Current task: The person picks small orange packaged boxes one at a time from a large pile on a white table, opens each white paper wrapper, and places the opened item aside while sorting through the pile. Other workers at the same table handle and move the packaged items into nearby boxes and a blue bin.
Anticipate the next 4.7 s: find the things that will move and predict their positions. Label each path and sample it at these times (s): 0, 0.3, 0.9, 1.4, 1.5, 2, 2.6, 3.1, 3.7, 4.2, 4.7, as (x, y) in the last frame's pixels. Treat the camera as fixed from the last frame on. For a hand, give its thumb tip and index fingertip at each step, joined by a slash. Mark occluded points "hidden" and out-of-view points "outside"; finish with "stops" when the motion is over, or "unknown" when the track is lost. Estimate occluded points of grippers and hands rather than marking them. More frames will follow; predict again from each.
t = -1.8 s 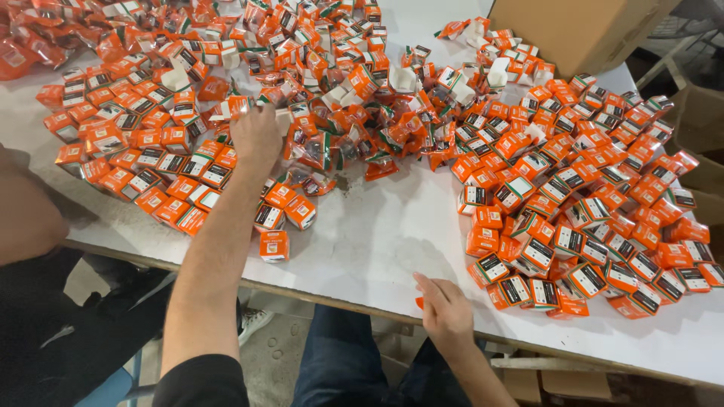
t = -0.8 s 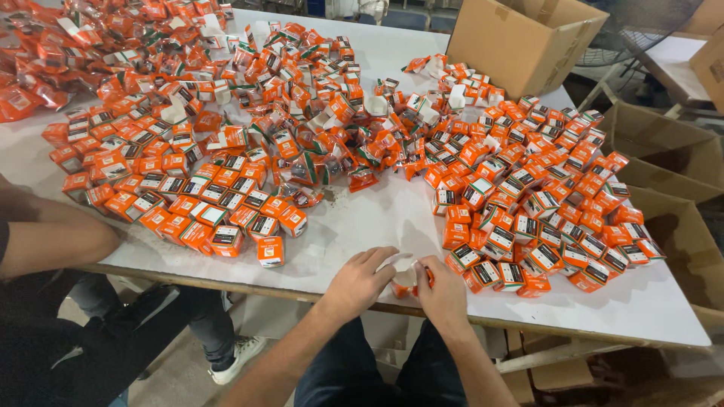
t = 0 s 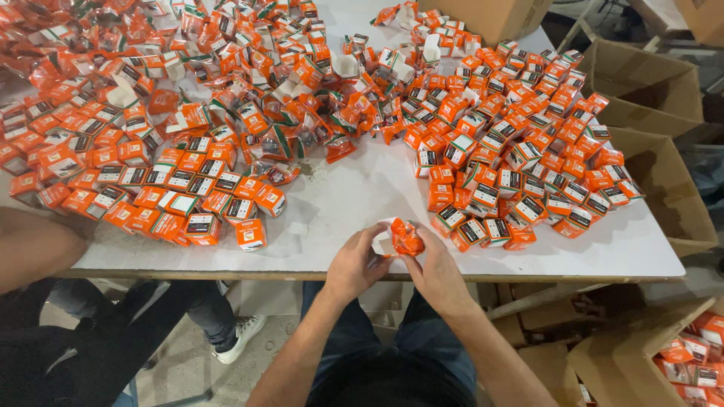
orange plastic packet: (406, 239) (393, 242) (393, 239) (390, 240) (391, 241) hidden hidden hidden hidden hidden hidden
small orange carton: (385, 243) (387, 244) (392, 239) (390, 237) (394, 236) (398, 231) (399, 244) (401, 238) (457, 214) stops
orange plastic packet: hidden hidden hidden hidden hidden hidden hidden hidden (293, 148) (378, 199) (358, 235)
left hand: (388, 263)/(383, 226) (389, 262)/(388, 226) (394, 258)/(390, 230) (389, 254)/(382, 228) (388, 257)/(389, 231) (390, 255)/(394, 241) (392, 259)/(386, 235) (388, 259)/(392, 246) (301, 153)/(305, 141) (373, 193)/(371, 183) (357, 77)/(355, 55)
right hand: (404, 256)/(416, 226) (397, 254)/(402, 233) (401, 252)/(402, 228) (395, 257)/(394, 237) (397, 256)/(397, 237) (406, 250)/(403, 233) (401, 253)/(400, 235) (410, 255)/(402, 240) (397, 234)/(396, 220) (370, 236)/(380, 193) (355, 261)/(349, 227)

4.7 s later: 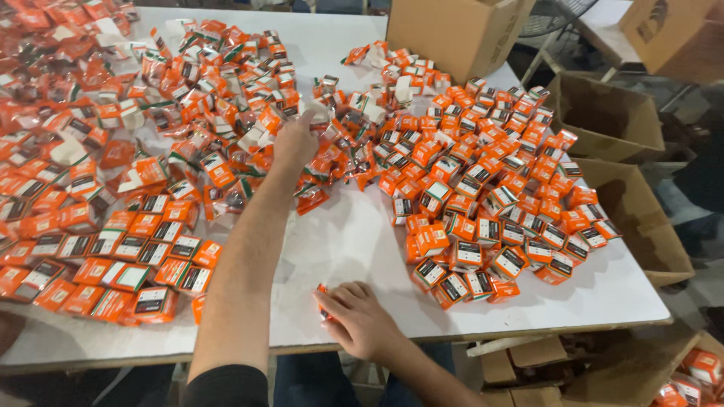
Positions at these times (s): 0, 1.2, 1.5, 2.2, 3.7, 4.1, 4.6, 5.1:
orange plastic packet: (324, 301) (392, 299) (399, 295) (410, 296) (390, 295) hidden hidden hidden
small orange carton: (315, 113) (361, 297) (366, 291) (374, 290) (374, 289) (374, 291) (379, 298) (385, 296)
left hand: (320, 127)/(317, 105) (339, 306)/(342, 299) (362, 322)/(348, 312) (377, 315)/(368, 273) (372, 316)/(367, 298) (371, 318)/(370, 305) (371, 319)/(363, 294) (364, 309)/(368, 285)
right hand: (321, 331)/(313, 292) (377, 291)/(380, 285) (386, 286)/(388, 282) (402, 305)/(423, 272) (375, 291)/(381, 280) (377, 298)/(383, 280) (379, 309)/(381, 295) (389, 312)/(390, 296)

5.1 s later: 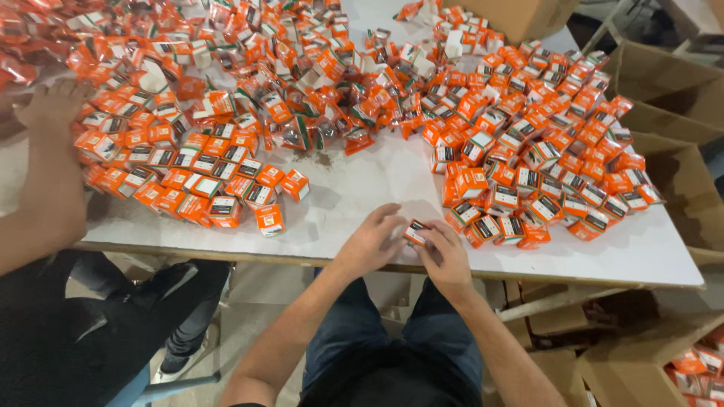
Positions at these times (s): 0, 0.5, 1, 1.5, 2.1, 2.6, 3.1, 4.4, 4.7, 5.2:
small orange carton: (416, 233) (484, 201) hidden hidden hidden hidden hidden hidden hidden hidden
orange plastic packet: hidden (341, 135) (361, 201) (391, 220) (429, 241) (424, 253) (411, 236) (409, 236) hidden hidden
small orange carton: hidden hidden (268, 99) (328, 130) (405, 236) (404, 240) (400, 234) (407, 233) (405, 235) (407, 240)
left hand: (397, 240)/(403, 218) (364, 148)/(350, 134) (282, 109)/(279, 86) (327, 130)/(331, 114) (389, 234)/(388, 227) (401, 253)/(400, 226) (399, 254)/(403, 218) (400, 255)/(403, 236) (398, 258)/(402, 241) (401, 255)/(392, 233)
right hand: (418, 248)/(421, 233) (466, 209)/(472, 195) (354, 206)/(365, 196) (392, 202)/(384, 194) (423, 233)/(424, 226) (424, 265)/(430, 233) (401, 253)/(399, 231) (415, 248)/(419, 228) (409, 246)/(404, 231) (410, 250)/(408, 233)

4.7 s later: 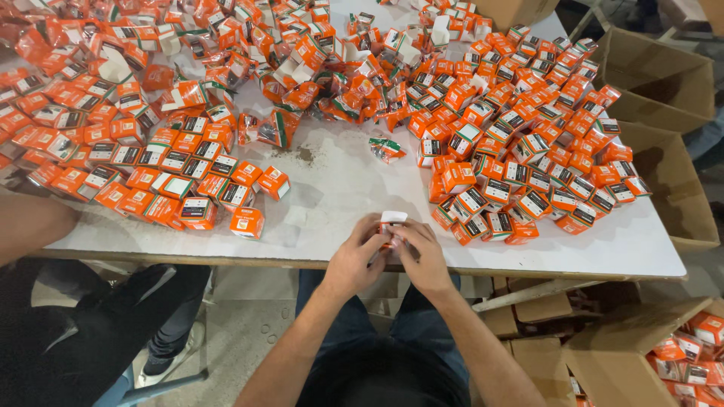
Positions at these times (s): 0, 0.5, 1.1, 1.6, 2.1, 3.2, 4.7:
small orange carton: (391, 232) (393, 238) (393, 239) (393, 239) (391, 236) (511, 210) (513, 212)
orange and green plastic packet: (386, 148) (386, 148) (386, 148) (386, 148) (386, 148) (394, 157) (413, 242)
left hand: (384, 255)/(388, 238) (387, 252)/(377, 230) (386, 255)/(386, 245) (385, 258)/(389, 249) (377, 257)/(385, 245) (410, 163)/(404, 146) (320, 32)/(284, 24)
right hand: (396, 243)/(390, 227) (396, 248)/(394, 230) (395, 254)/(393, 237) (399, 254)/(399, 242) (396, 256)/(392, 243) (507, 226)/(518, 213) (408, 235)/(402, 220)

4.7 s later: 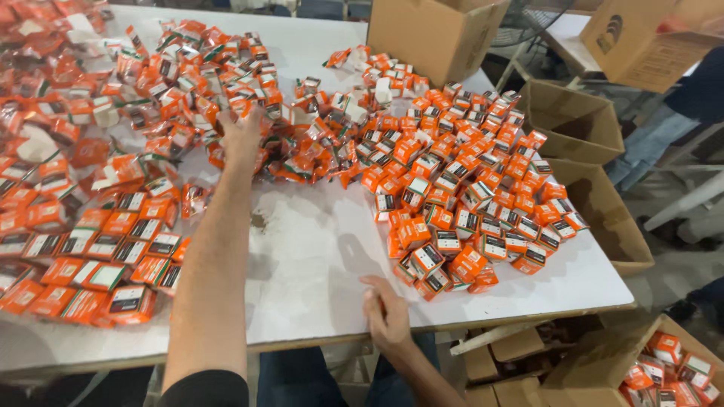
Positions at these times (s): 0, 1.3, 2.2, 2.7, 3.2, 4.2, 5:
orange and green plastic packet: (376, 301) (375, 293) (355, 294) (350, 298) (357, 300) hidden hidden
small orange carton: (240, 116) (348, 291) (348, 295) (350, 292) (355, 293) (354, 302) (429, 256)
left hand: (262, 103)/(226, 97) (335, 318)/(343, 299) (360, 315)/(351, 274) (358, 314)/(337, 287) (358, 316)/(353, 301) (353, 323)/(351, 304) (439, 285)/(426, 213)
right hand: (370, 294)/(362, 279) (365, 282)/(366, 274) (353, 296)/(361, 276) (357, 302)/(360, 290) (364, 305)/(370, 279) (361, 318)/(356, 304) (433, 274)/(480, 235)

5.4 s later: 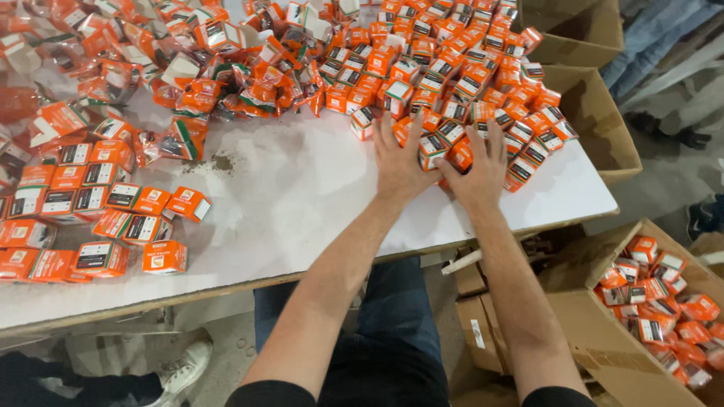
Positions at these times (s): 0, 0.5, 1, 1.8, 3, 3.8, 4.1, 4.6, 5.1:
orange plastic packet: hidden (265, 66) (308, 153) (366, 129) (357, 172) (359, 228) (364, 225) (373, 213) (376, 219)
small orange carton: hidden hidden hidden outside (326, 192) (330, 230) (339, 229) (341, 219) (339, 221)
small orange carton with open flap: hidden hidden hidden outside (327, 175) (355, 177) stops
left hand: (444, 173)/(418, 114) (293, 81)/(264, 40) (264, 79)/(257, 68) (228, 1)/outside (322, 210)/(311, 175) (335, 239)/(327, 214) (343, 254)/(330, 219) (333, 240)/(321, 215) (344, 241)/(333, 205)
right hand: (437, 163)/(469, 131) (434, 160)/(450, 140) (296, 174)/(300, 149) (375, 95)/(367, 90) (338, 172)/(335, 161) (334, 232)/(347, 199) (341, 227)/(349, 209) (357, 214)/(358, 198) (367, 230)/(374, 201)

